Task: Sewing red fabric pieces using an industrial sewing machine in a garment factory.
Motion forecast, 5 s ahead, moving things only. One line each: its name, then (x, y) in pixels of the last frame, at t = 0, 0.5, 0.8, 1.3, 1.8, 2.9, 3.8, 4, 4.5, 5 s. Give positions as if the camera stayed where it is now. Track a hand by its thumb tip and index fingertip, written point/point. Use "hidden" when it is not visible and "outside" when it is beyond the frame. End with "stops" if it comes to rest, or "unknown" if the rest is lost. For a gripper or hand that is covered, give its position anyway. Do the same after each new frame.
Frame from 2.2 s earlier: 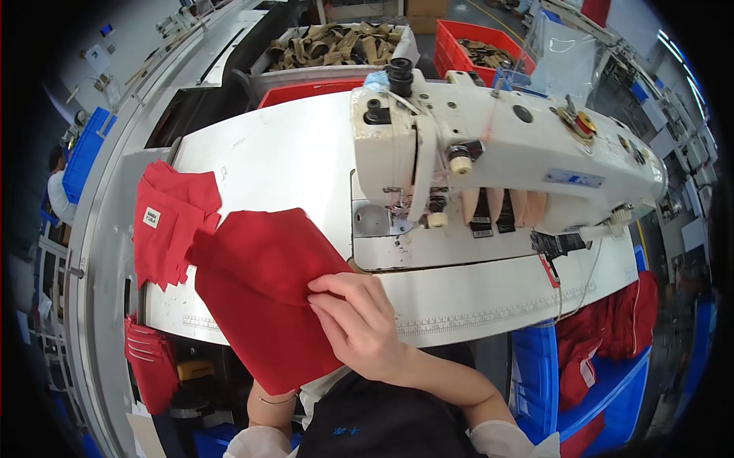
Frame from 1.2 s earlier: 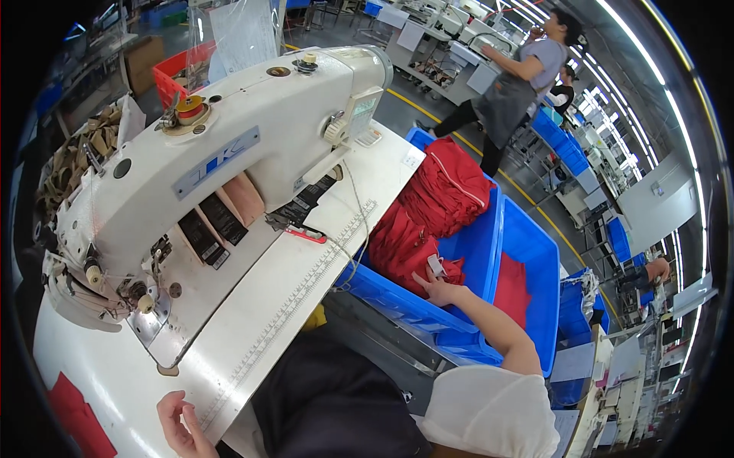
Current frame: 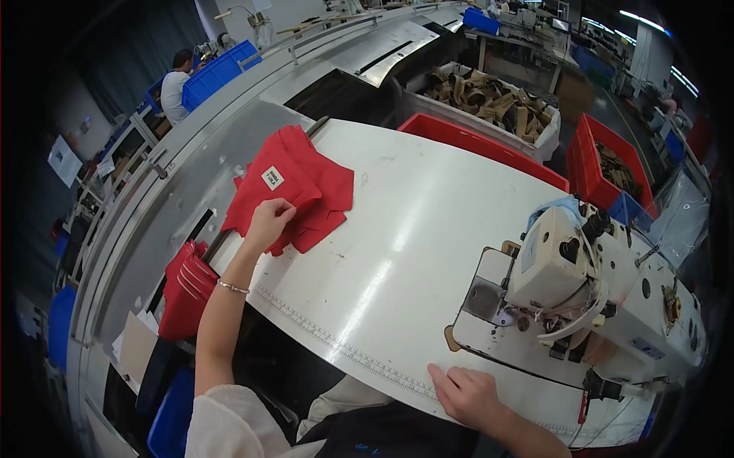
red fabric panel with logo patch: (279, 183) (371, 321) (382, 319) (377, 317) (377, 317) (377, 317) hidden hidden hidden hidden
red fabric panel with white stripe: hidden hidden hidden (186, 291) (189, 288) (366, 442) (382, 338) (391, 338) (399, 339) (401, 338)
left hand: (292, 208)/(292, 211) (384, 335)/(396, 300) (370, 313)/(373, 284) (206, 293)/(181, 284) (155, 276)/(154, 272) (319, 406)/(323, 398) (432, 334)/(437, 323) (447, 338)/(451, 333) (451, 349)/(459, 344) (462, 333)/(468, 330)
right hand: (441, 386)/(434, 370) (411, 401)/(422, 364) (396, 394)/(415, 352) (429, 399)/(447, 371) (421, 400)/(436, 379) (399, 438)/(396, 435) (444, 346)/(448, 343) (456, 355)/(457, 348) (458, 363)/(461, 353) (459, 361)/(461, 351)

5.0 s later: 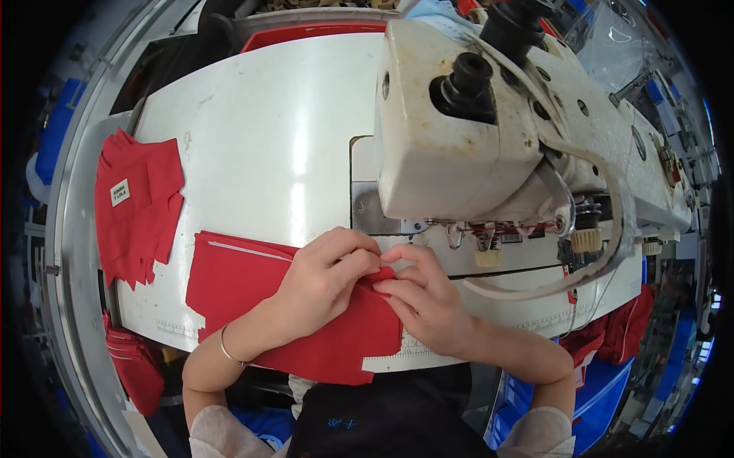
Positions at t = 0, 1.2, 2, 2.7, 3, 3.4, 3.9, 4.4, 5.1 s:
red fabric panel with white stripe: (296, 309) (296, 306) (300, 280) (299, 282) (299, 281) (298, 282) (298, 281) (304, 254) (308, 248)
left hand: (368, 266)/(371, 262) (372, 271)/(368, 263) (379, 255)/(375, 251) (381, 254)/(373, 253) (380, 255)/(373, 252) (381, 254)/(373, 253) (380, 254)/(373, 253) (381, 229)/(385, 215) (379, 229)/(387, 199)
right hand: (387, 296)/(380, 287) (389, 282)/(385, 276) (408, 304)/(396, 283) (411, 302)/(400, 283) (414, 302)/(400, 283) (411, 311)/(399, 282) (412, 310)/(399, 280) (403, 282)/(393, 253) (405, 282)/(386, 251)

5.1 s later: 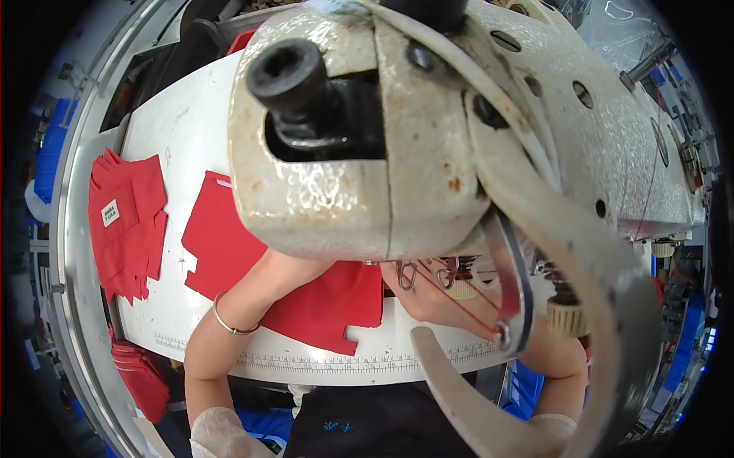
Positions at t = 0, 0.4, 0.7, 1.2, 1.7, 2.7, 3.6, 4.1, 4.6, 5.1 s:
red fabric panel with white stripe: (283, 263) (285, 263) (286, 262) (294, 279) (297, 278) (285, 259) (277, 249) (274, 245) (276, 246) (241, 232)
left hand: (357, 239)/(364, 206) (356, 236)/(362, 205) (353, 240)/(359, 220) (323, 272)/(347, 260) (337, 276)/(363, 259) (357, 260)/(369, 242) (348, 248)/(357, 236) (366, 298)/(372, 269) (367, 292)/(372, 274) (304, 203)/(318, 180)
right hand: (388, 294)/(366, 262) (395, 293)/(377, 268) (395, 291)/(381, 271) (398, 316)/(398, 308) (401, 315)/(409, 316) (396, 292)/(395, 292) (415, 276)/(388, 256) (412, 284)/(397, 272) (413, 291)/(392, 274) (408, 295)/(408, 286)

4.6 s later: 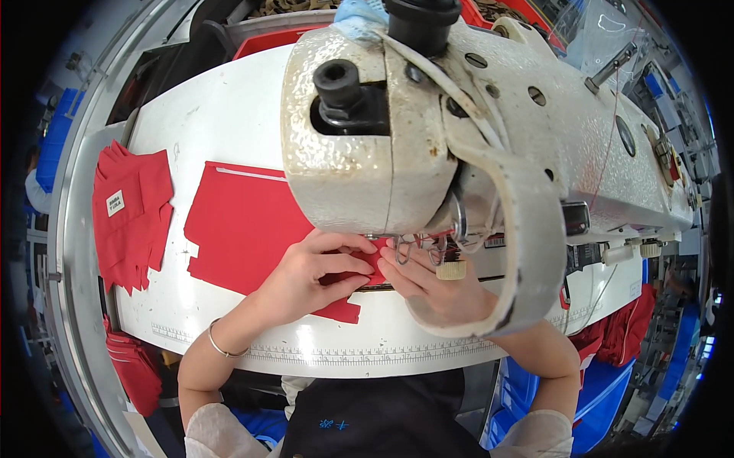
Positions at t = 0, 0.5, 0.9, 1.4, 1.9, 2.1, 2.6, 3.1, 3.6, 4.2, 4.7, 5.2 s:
red fabric panel with logo patch: hidden (303, 284) (290, 275) (290, 275) (290, 275) (290, 275) (290, 275) (290, 275) (290, 275) (290, 275) (290, 275) hidden
red fabric panel with white stripe: (281, 237) (249, 223) (259, 222) (268, 221) (268, 221) (268, 221) (268, 221) (268, 221) (268, 221) (268, 221) (261, 209) (265, 219)
black care label: hidden hidden (521, 230) (523, 224) (418, 328) (394, 334) (382, 329) (372, 344) (361, 361) (361, 362) (357, 271) hidden
black barcode label: hidden hidden (503, 231) (503, 231) (503, 231) (503, 231) (497, 227) (382, 378) (354, 376) (355, 377) (349, 277) hidden
left hand: (363, 286)/(368, 269) (307, 201)/(321, 180) (300, 281)/(314, 270) outside (419, 326)/(441, 316) (394, 320)/(418, 317) (377, 319)/(403, 319) (371, 341)/(392, 341) (362, 361)/(371, 365) (364, 359)/(375, 365) (329, 202)/(330, 177) (345, 251)/(357, 234)
right hand: (406, 287)/(387, 269) (402, 291)/(401, 282) (518, 267)/(519, 244) (530, 226)/(530, 221) (437, 384)/(424, 373) (501, 249)/(501, 229) (503, 230)/(502, 221) (400, 371)/(401, 354) (381, 386)/(390, 333) (412, 369)/(396, 352) (418, 299)/(411, 281) (398, 276)/(381, 257)

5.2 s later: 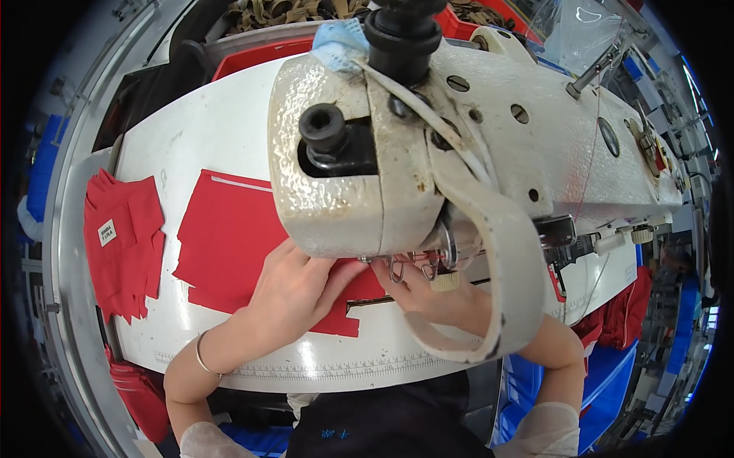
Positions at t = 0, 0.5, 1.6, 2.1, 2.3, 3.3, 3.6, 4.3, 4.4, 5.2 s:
red fabric panel with white stripe: (258, 243) (235, 276) (237, 276) (237, 279) (237, 277) (241, 293) (241, 295) (241, 273) (240, 275) (243, 280)
left hand: (340, 267)/(350, 249) (335, 272)/(342, 264) (337, 274)/(346, 267) (336, 275)/(343, 267) (340, 275)/(347, 267) (336, 305)/(351, 277) (344, 315)/(357, 286) (348, 288)/(360, 268) (346, 298)/(357, 276) (338, 305)/(360, 280)
right hand: (393, 286)/(375, 270) (388, 297)/(379, 291) (383, 288)/(382, 283) (394, 297)/(387, 278) (395, 296)/(387, 280) (404, 309)/(417, 305) (404, 305)/(412, 301) (407, 290)/(412, 283) (413, 309)/(417, 304) (413, 317)/(421, 310)

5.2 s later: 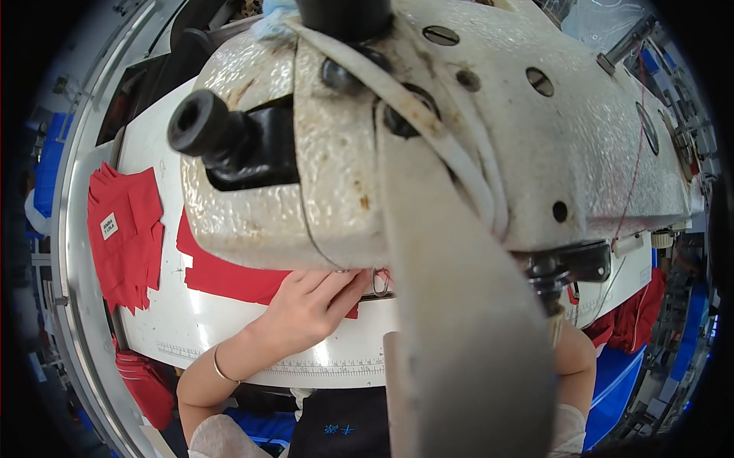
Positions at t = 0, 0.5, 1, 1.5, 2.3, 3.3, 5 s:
red fabric panel with white stripe: (235, 275) (222, 232) (224, 212) (270, 234) (312, 330) (316, 328) (321, 321)
left hand: (338, 298)/(361, 272) (327, 274)/(347, 258) (321, 239)/(335, 229) (264, 246)/(243, 201) (361, 275)/(357, 264) (368, 269)/(358, 250) (335, 258)/(336, 251)
right hand: (416, 313)/(424, 306) (410, 279)/(393, 265) (417, 281)/(415, 265) (380, 335)/(357, 303) (396, 311)/(373, 290) (402, 321)/(386, 302) (405, 294)/(387, 268)

